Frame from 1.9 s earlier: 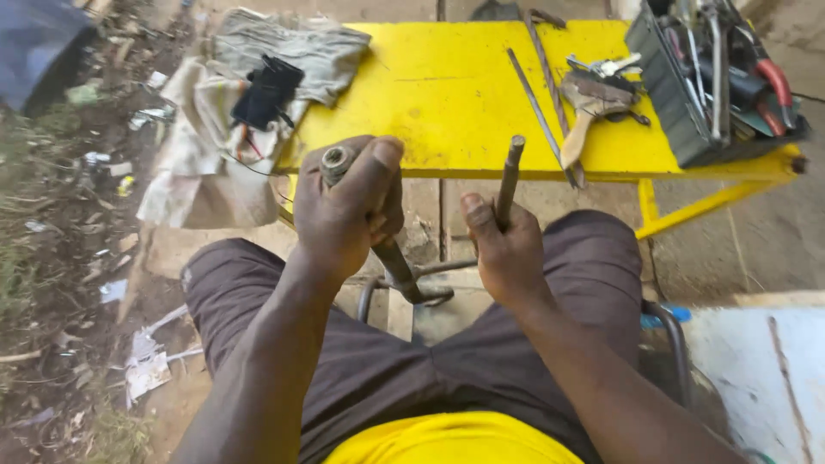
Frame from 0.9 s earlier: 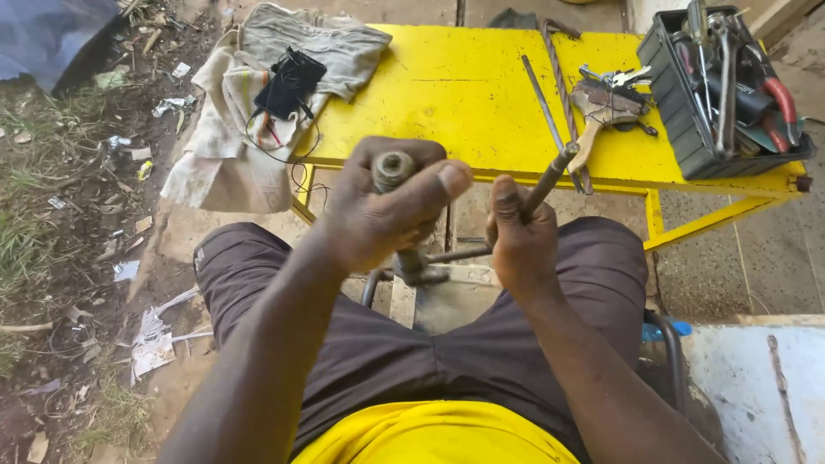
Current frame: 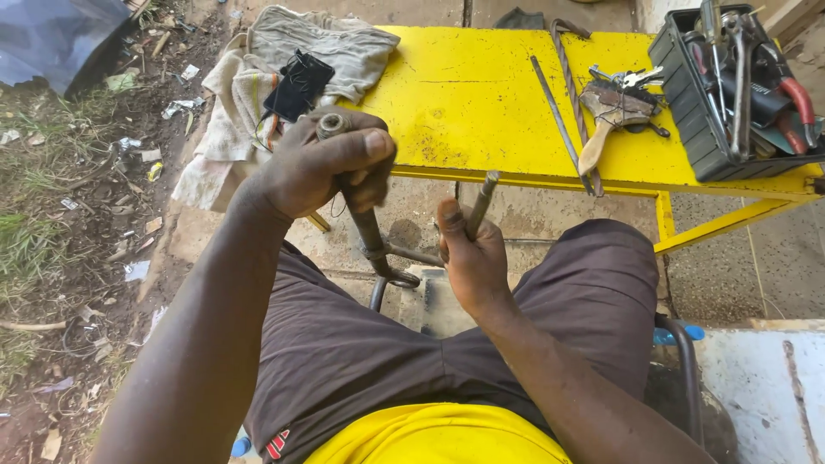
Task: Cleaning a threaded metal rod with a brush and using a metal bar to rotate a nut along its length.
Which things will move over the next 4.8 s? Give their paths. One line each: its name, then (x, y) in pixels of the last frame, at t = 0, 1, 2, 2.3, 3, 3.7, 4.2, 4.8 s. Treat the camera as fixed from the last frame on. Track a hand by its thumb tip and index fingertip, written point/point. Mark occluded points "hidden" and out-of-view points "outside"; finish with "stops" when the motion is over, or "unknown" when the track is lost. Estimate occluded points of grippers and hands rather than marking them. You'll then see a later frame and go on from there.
thick threaded metal rod with nut: (358, 206) (371, 215) (361, 223) (349, 224) (346, 221) (381, 241) (439, 219) (337, 283)
bent metal bar: (464, 242) (425, 306) (440, 268) (446, 253) (472, 252) (493, 272) (504, 255) (395, 191)
left hand: (388, 145)/(360, 184) (441, 159)/(423, 196) (367, 175)/(370, 215) (383, 177)/(373, 215) (376, 138)/(343, 196) (443, 186)/(411, 232) (542, 172)/(491, 202) (388, 251)/(329, 300)
right hand: (451, 203)/(445, 249) (408, 280)/(415, 320) (421, 243)/(433, 282) (431, 225)/(438, 265) (446, 223)/(464, 267) (488, 239)/(479, 277) (515, 219)/(492, 257) (359, 162)/(379, 207)

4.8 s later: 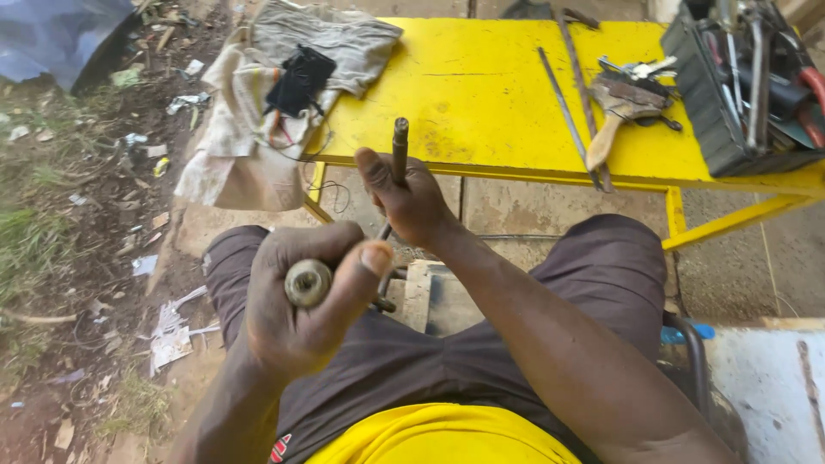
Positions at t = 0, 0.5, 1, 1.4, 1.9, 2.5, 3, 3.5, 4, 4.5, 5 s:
thick threaded metal rod with nut: (338, 284) (273, 243) (271, 249) (289, 247) (244, 305) (330, 241) (358, 282) (341, 308) (344, 240) (368, 305) (321, 302)
bent metal bar: (398, 187) (404, 294) (423, 263) (432, 265) (323, 188) (493, 217) (421, 209) (391, 230) (444, 223) (394, 225) (321, 249)
left hand: (390, 250)/(330, 301) (262, 154)/(278, 209) (271, 215)/(274, 231) (320, 189)/(312, 245) (249, 241)/(267, 287) (378, 220)/(339, 253) (385, 271)/(372, 303) (352, 286)/(350, 328) (364, 200)/(358, 244) (391, 286)/(384, 323) (324, 283)/(344, 314)
right hand: (361, 157)/(382, 203) (364, 284)/(389, 313) (397, 246)/(421, 288) (399, 249)/(438, 292) (260, 177)/(307, 206) (462, 187)/(490, 235) (397, 181)/(417, 221) (358, 198)/(388, 236) (420, 188)/(438, 232) (353, 200)/(385, 229) (273, 271)/(280, 274)

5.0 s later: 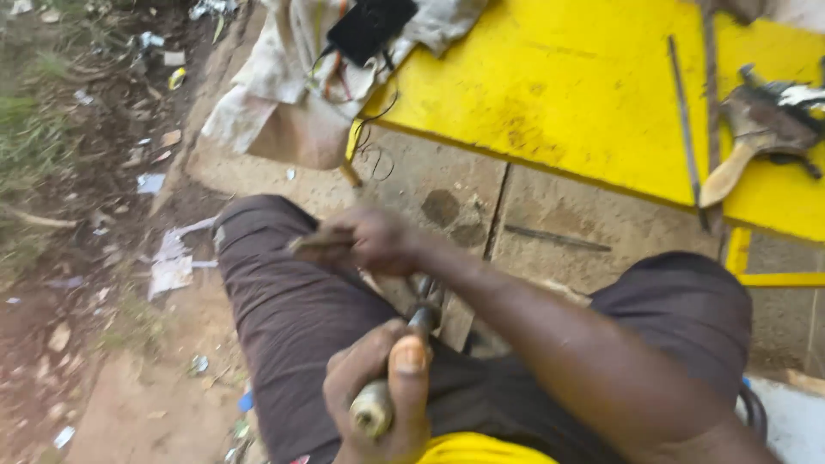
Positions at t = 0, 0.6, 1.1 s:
thick threaded metal rod with nut: (398, 361) (445, 359) (441, 345)
bent metal bar: (370, 242) (507, 263) (490, 233)
left hand: (410, 342)/(422, 376) (478, 345)/(436, 385) (478, 325)/(424, 363)
right hand: (312, 261)/(319, 263) (487, 228)/(504, 268) (448, 197)/(465, 238)

